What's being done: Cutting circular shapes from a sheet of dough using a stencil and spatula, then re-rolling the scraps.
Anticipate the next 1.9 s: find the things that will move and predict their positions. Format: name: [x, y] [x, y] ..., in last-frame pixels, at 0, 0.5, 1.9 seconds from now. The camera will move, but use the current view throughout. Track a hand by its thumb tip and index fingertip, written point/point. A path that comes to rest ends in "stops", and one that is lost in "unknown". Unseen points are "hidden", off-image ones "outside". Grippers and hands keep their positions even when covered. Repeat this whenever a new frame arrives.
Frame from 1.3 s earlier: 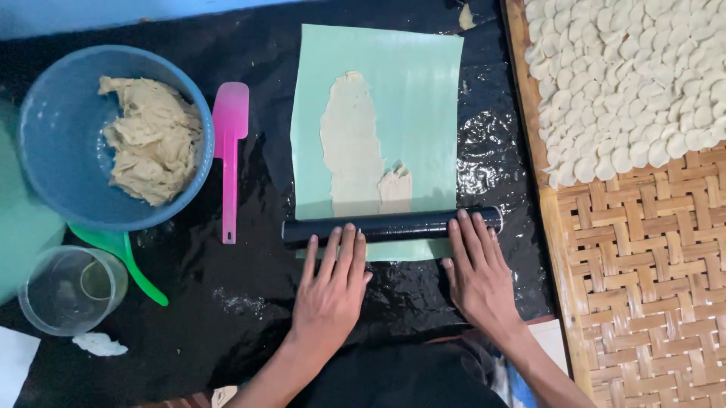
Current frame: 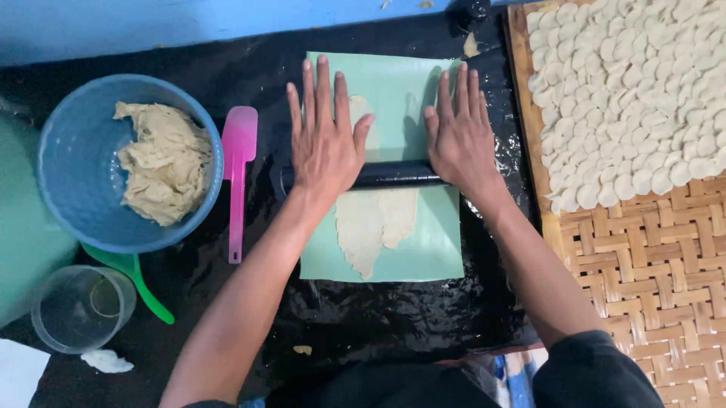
black rolling pin: [388, 175] [387, 185] [397, 190]
left hand: [371, 120]/[341, 76] [385, 207]/[382, 168] [380, 214]/[381, 174]
right hand: [429, 113]/[446, 75] [460, 141]/[455, 124] [417, 300]/[417, 274]

